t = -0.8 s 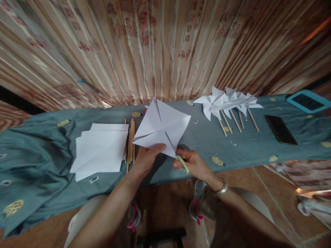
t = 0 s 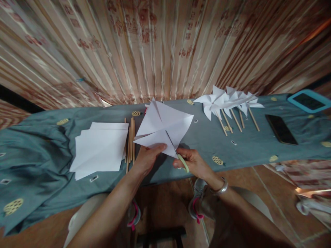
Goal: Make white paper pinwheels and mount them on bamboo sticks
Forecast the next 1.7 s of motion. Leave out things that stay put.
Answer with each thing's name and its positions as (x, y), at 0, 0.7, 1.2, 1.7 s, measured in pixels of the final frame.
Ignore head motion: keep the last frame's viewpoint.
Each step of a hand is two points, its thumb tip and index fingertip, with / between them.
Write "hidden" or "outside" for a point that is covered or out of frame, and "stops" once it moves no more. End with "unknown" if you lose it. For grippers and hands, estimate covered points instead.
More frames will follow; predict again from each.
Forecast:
white paper square with diagonal slits: (163, 127) (160, 125) (159, 126) (177, 143)
scissors with light green handles: (177, 155) (176, 160) (210, 137) (199, 136)
left hand: (169, 146)/(163, 141) (165, 142)/(159, 135) (159, 141)/(154, 133) (169, 151)/(168, 144)
right hand: (172, 165)/(179, 164) (171, 170)/(170, 165) (205, 142)/(200, 137) (190, 144)/(191, 138)

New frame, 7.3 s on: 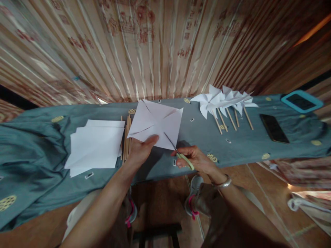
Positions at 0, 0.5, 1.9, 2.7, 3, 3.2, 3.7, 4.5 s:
white paper square with diagonal slits: (157, 123) (159, 125) (160, 127) (160, 127) (161, 127) (160, 127) (156, 123) (168, 138)
scissors with light green handles: (178, 152) (178, 153) (178, 152) (177, 152) (178, 152) (178, 152) (189, 152) (202, 133)
left hand: (159, 135)/(153, 124) (161, 137)/(156, 128) (163, 139)/(158, 131) (163, 139)/(158, 135) (163, 139)/(157, 128) (163, 139)/(158, 131) (159, 136)/(153, 129) (168, 148)/(167, 142)
right hand: (176, 165)/(171, 159) (175, 165)/(176, 162) (173, 164)/(169, 158) (173, 163)/(169, 158) (173, 164)/(171, 159) (173, 164)/(173, 159) (186, 164)/(183, 158) (201, 138)/(201, 130)

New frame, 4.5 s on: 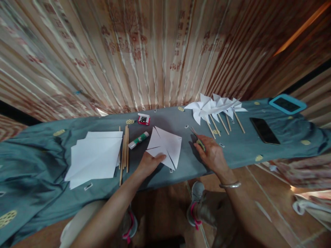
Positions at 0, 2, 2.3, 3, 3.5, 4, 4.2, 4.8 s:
green and white glue stick: (140, 139) (193, 135) (182, 133) (181, 136) (174, 137) (171, 140) (170, 141) (167, 143)
white glue stick cap: (132, 145) (159, 154) (137, 143) stops
left hand: (164, 156)/(164, 149) (166, 153)/(166, 150) (139, 145)/(142, 137) (149, 148)/(154, 142) (170, 166)/(173, 157) stops
right hand: (195, 144)/(195, 137) (196, 129)/(194, 135) (184, 128)/(183, 131) (180, 133)/(180, 135) (172, 138)/(174, 134) (168, 142)/(169, 136) (168, 144)/(167, 133) (166, 144)/(162, 135)

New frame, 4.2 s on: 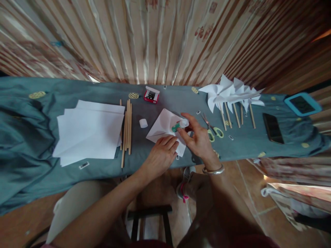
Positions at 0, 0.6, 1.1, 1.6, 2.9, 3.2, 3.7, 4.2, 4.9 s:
green and white glue stick: (179, 125) (175, 128) (176, 127) (176, 128) (175, 127) (175, 128) (200, 116) (185, 118) (169, 128)
left hand: (177, 153)/(179, 144) (177, 153)/(179, 146) (176, 153)/(179, 145) (177, 153)/(179, 145) (176, 153)/(179, 144) (177, 154)/(178, 145) (176, 153)/(180, 144) (144, 124)/(146, 117) (154, 124)/(153, 121)
right hand: (179, 129)/(180, 116) (179, 129)/(173, 117) (175, 128)/(177, 121) (179, 130)/(174, 123) (178, 128)/(179, 125) (170, 126)/(181, 125) (208, 110)/(203, 119) (192, 120)/(188, 121) (179, 131)/(173, 128)

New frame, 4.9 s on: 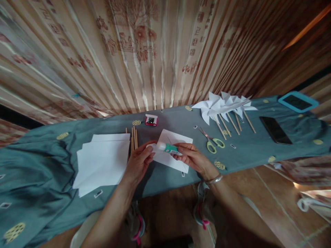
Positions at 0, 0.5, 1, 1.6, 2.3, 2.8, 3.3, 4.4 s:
white paper square with diagonal slits: (172, 149) (172, 149) (172, 149) (172, 149) (172, 149) (172, 151) (171, 150) (178, 154)
green and white glue stick: (170, 148) (170, 148) (168, 150) (152, 139) stops
white glue stick cap: (152, 148) (154, 147) (158, 150) (144, 143) stops
left hand: (156, 148)/(156, 144) (157, 149)/(156, 142) (161, 152)/(162, 147) (144, 145)/(144, 139) (149, 143)/(151, 135) (177, 169)/(182, 164) (171, 166)/(174, 157) (179, 172)/(184, 168)
right hand: (179, 149)/(174, 147) (177, 150)/(174, 145) (175, 152)/(172, 148) (191, 157)/(186, 146) (186, 166)/(181, 157) (189, 167)/(183, 166) (186, 166)/(181, 154) (189, 181)/(185, 172)

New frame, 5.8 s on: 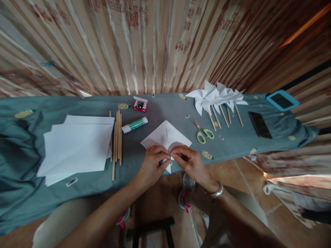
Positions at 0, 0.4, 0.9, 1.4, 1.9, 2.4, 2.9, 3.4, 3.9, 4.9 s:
white paper square with diagonal slits: (167, 143) (167, 143) (167, 142) (166, 142) (167, 142) (167, 142) (166, 142) (167, 139) (168, 144) (162, 150)
left hand: (171, 160)/(172, 161) (170, 156)/(171, 159) (169, 158)/(173, 155) (169, 161)/(176, 152) (167, 161)/(174, 148) (169, 159)/(175, 148) (170, 158)/(174, 146) (169, 157)/(172, 145) (166, 149)/(171, 143) (151, 144)/(155, 140)
right hand: (172, 155)/(170, 156) (177, 157)/(176, 151) (176, 148)/(177, 142) (176, 148)/(175, 142) (176, 148)/(175, 142) (176, 148)/(175, 142) (176, 147)/(175, 142) (181, 134)/(180, 125) (186, 146)/(180, 141) (176, 174)/(171, 154)

